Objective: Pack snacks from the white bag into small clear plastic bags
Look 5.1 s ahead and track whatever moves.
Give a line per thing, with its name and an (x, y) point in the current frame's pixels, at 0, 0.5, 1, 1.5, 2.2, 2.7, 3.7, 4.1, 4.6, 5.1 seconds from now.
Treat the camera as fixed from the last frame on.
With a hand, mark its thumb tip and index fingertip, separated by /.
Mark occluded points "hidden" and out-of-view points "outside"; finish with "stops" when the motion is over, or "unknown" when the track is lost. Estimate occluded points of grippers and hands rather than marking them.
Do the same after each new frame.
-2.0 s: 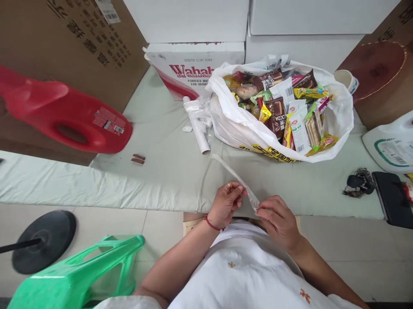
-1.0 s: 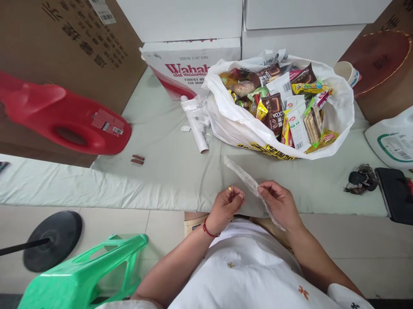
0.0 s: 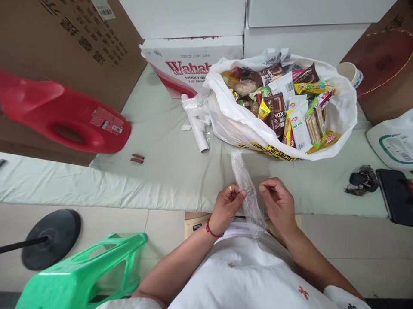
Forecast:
clear plastic film bag: (248, 192) (243, 193) (247, 189) (251, 190) (251, 200) (250, 198) (251, 191) (248, 188) (241, 189) (248, 190)
left hand: (247, 191)/(240, 199) (244, 192)/(235, 199) (242, 187)/(234, 190) (244, 182)/(243, 191) (249, 187)/(246, 191) (243, 179)/(244, 185) (248, 180)/(244, 186) (246, 181)/(242, 188) (232, 175)/(230, 182) (241, 183)/(238, 194)
right hand: (257, 187)/(257, 188) (258, 181)/(258, 185) (251, 188)/(251, 194) (251, 193)/(249, 196) (251, 192)/(250, 197) (250, 195)/(247, 199) (252, 182)/(252, 190) (248, 181)/(249, 188) (256, 174)/(258, 180) (257, 172)/(255, 176)

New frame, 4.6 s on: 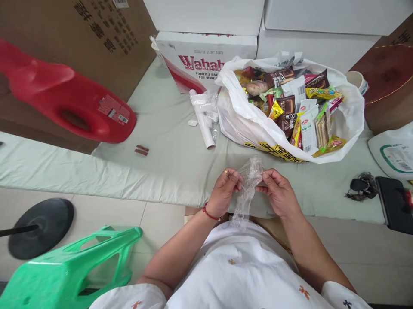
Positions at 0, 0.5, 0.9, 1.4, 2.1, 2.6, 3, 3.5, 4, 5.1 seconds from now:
clear plastic film bag: (248, 187) (254, 188) (256, 192) (255, 187) (254, 191) (258, 183) (251, 197) (269, 201) (261, 193) (259, 183)
left hand: (240, 172)/(236, 180) (248, 181)/(243, 191) (246, 180)/(240, 187) (250, 184)/(245, 195) (245, 178)/(244, 190) (245, 183)/(251, 175) (232, 180)/(238, 179) (254, 212)/(259, 199) (237, 204)/(229, 187) (244, 186)/(245, 184)
right hand: (264, 173)/(264, 180) (265, 171)/(261, 175) (259, 179)/(258, 188) (259, 177)/(258, 181) (262, 173)/(261, 180) (246, 195)/(246, 193) (266, 194)/(266, 200) (285, 195)/(270, 200) (269, 177)/(264, 177) (257, 178)/(259, 181)

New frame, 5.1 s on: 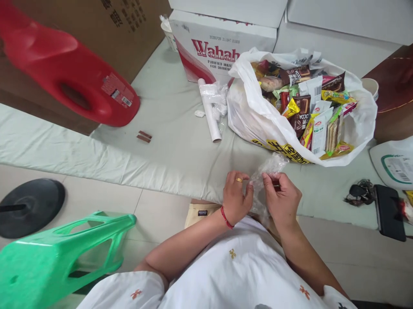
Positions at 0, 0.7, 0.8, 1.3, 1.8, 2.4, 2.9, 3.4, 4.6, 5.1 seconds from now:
clear plastic film bag: (265, 180) (246, 183) (245, 185) (245, 190) (243, 191) (243, 190) (239, 188) (244, 176) (247, 185) (247, 185)
left hand: (249, 182)/(250, 180) (235, 164)/(236, 176) (233, 162)/(235, 174) (225, 159)/(227, 171) (232, 167)/(238, 173) (228, 167)/(238, 173) (222, 162)/(231, 167) (215, 157)/(221, 165) (212, 158)/(214, 167) (218, 165)/(217, 175)
right hand: (264, 175)/(265, 179) (260, 174)/(265, 176) (255, 184)/(260, 181) (260, 181)/(261, 185) (246, 176)/(246, 176) (258, 172)/(257, 168) (249, 172)/(255, 176) (270, 170)/(275, 173) (280, 186)/(285, 189) (275, 173)/(276, 179)

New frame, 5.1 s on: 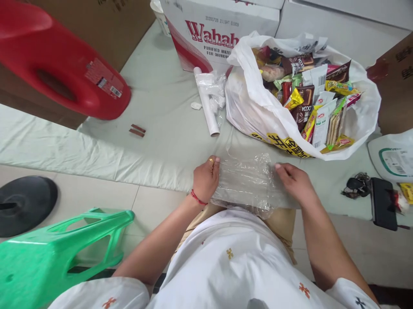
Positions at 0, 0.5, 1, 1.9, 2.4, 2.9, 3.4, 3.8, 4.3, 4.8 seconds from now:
clear plastic film bag: (247, 180) (245, 178) (240, 182) (235, 176) (230, 175) (226, 177) (237, 178) (236, 167) (242, 175) (238, 172)
left hand: (217, 160)/(216, 170) (213, 159)/(213, 169) (213, 160)/(212, 170) (211, 158)/(207, 169) (210, 175)/(204, 170) (176, 181)/(178, 183) (227, 169)/(226, 153) (227, 168)/(224, 151) (226, 172)/(223, 155) (225, 175)/(222, 158)
right hand: (275, 168)/(276, 173) (283, 159)/(283, 166) (240, 149)/(241, 152) (218, 139)/(224, 137) (224, 127)/(222, 130) (223, 128)/(223, 130) (222, 126)/(221, 128) (251, 196)/(251, 179) (273, 231)/(263, 227) (252, 161)/(254, 165)

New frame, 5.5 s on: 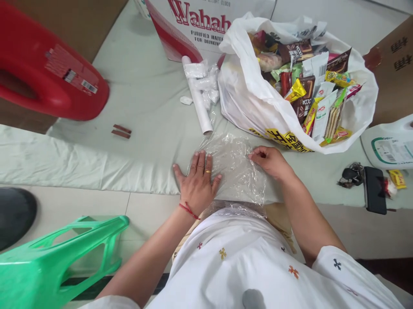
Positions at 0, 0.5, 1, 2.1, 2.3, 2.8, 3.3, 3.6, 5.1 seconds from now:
clear plastic film bag: (234, 172) (234, 172) (237, 172) (246, 171) (235, 172) stops
white spicy-strip snack packet: (323, 117) (323, 117) (323, 117) (323, 117) (323, 117) (323, 117) (323, 117) (323, 117) outside
green-edged snack packet: (336, 117) (336, 117) (336, 117) (336, 117) (336, 117) (336, 117) (336, 117) (336, 117) outside
right hand: (247, 154)/(254, 159) (253, 162)/(250, 155) (271, 158)/(273, 157) (284, 159)/(283, 155) (231, 163)/(222, 155) (218, 141)/(213, 130) (331, 136)/(358, 115) (290, 135)/(334, 107) (356, 136)/outside

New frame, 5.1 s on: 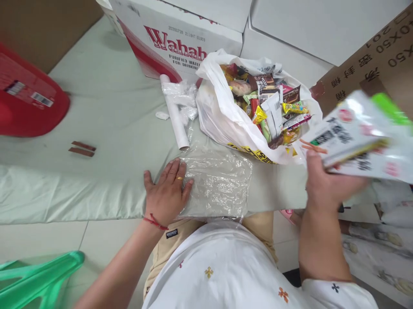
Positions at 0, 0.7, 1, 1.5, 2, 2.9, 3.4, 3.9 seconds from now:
white spicy-strip snack packet: (342, 130) (191, 181) (181, 187) (181, 187) (181, 187) (219, 190) (300, 121) (300, 121)
white spicy-strip snack packet: (368, 161) (219, 180) (212, 181) stops
small yellow-edged snack packet: (358, 152) (196, 174) (212, 186) (221, 183) (248, 177) (242, 179) stops
green-edged snack packet: (391, 112) hidden hidden hidden hidden (203, 199) (203, 199) hidden
right hand: (308, 152)/(350, 135) (211, 191)/(219, 175) (214, 187)/(225, 170) (215, 186)/(218, 181) (250, 175)/(254, 174) (230, 192)/(231, 181) (311, 138)/(313, 134) (279, 140)/(279, 128)

